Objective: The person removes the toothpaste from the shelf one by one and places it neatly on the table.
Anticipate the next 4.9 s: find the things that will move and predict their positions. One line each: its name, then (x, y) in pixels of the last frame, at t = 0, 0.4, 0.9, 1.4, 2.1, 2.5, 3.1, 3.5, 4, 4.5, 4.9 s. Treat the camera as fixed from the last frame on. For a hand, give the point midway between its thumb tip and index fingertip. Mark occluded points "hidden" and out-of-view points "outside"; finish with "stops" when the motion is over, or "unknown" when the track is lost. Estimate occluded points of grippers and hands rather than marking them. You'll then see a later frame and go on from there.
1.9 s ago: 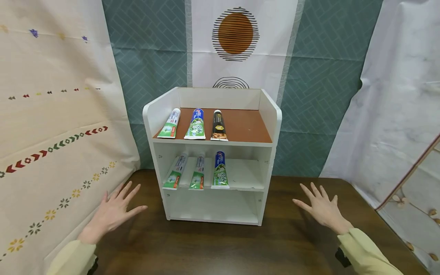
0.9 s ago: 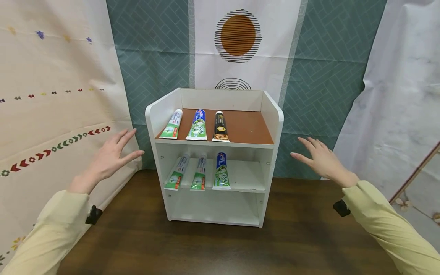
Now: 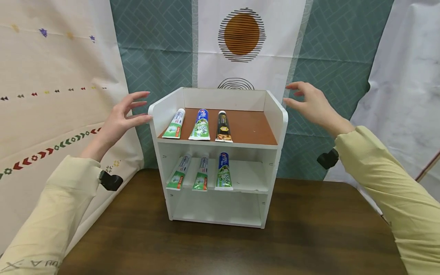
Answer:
black toothpaste tube: (223, 127) (223, 127) (223, 127) (223, 127) (223, 127) (223, 120) (235, 105) (265, 95) (303, 105) (318, 138) (316, 167)
left hand: (147, 105) (160, 109) stops
right hand: (283, 94) (254, 89) (230, 108) (220, 124) (218, 124) (220, 117) (235, 100) (264, 92) (305, 102) (320, 137) (316, 167)

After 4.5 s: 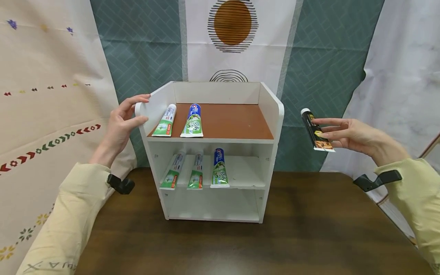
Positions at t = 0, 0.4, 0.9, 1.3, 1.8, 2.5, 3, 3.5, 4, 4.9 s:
black toothpaste tube: (316, 131) (314, 161) (305, 188) (301, 202) (297, 206) stops
right hand: (317, 129) (313, 161) (303, 189) (299, 203) (295, 208) (297, 208) (300, 201) (293, 164) (291, 127) (257, 84)

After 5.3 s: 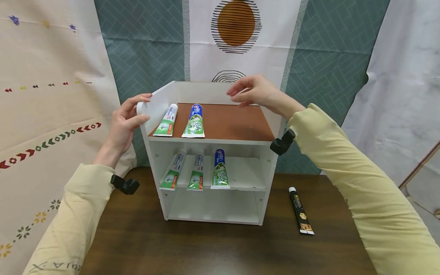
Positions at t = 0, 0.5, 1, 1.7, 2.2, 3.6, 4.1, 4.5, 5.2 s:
blue and green toothpaste tube: (195, 121) (195, 121) (193, 121) (196, 119) (207, 110) (293, 88) (306, 113) (311, 141) (312, 176)
right hand: (229, 95) (203, 115) (189, 118) (191, 117) (205, 108) (295, 85) (309, 113) (312, 142) (311, 177)

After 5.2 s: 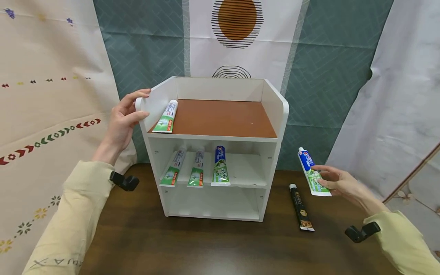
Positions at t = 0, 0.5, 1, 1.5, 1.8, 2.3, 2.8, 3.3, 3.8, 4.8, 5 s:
blue and green toothpaste tube: (313, 173) (318, 192) (319, 203) (314, 204) (315, 204) (314, 206) stops
right hand: (313, 175) (317, 195) (317, 207) (314, 208) (314, 209) (313, 210) (314, 211) (313, 187) (301, 143) (258, 76) (241, 77)

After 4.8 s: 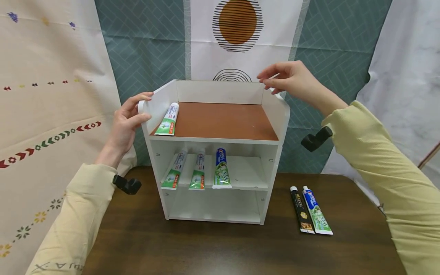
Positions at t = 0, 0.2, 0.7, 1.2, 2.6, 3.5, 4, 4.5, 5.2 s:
white and green toothpaste tube: (168, 120) (168, 120) (168, 120) (168, 120) (171, 115) (210, 97) (248, 81) (283, 82) (310, 114)
right hand: (259, 80) (243, 81) (201, 102) (176, 116) (167, 113) (209, 94) (248, 80) (285, 81) (314, 115)

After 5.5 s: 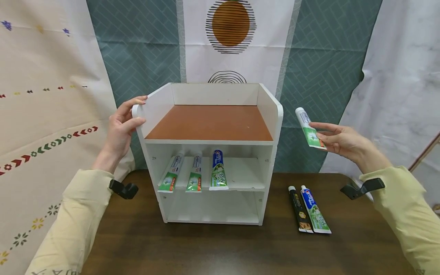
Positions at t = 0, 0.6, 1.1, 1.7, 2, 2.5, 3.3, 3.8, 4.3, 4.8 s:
white and green toothpaste tube: (309, 129) (311, 162) (318, 185) (330, 201) (330, 205) (328, 210) (327, 210) (326, 209) (327, 217) (327, 217)
right hand: (312, 131) (315, 166) (316, 187) (331, 204) (331, 209) (330, 214) (328, 215) (328, 214) (314, 199) (287, 190)

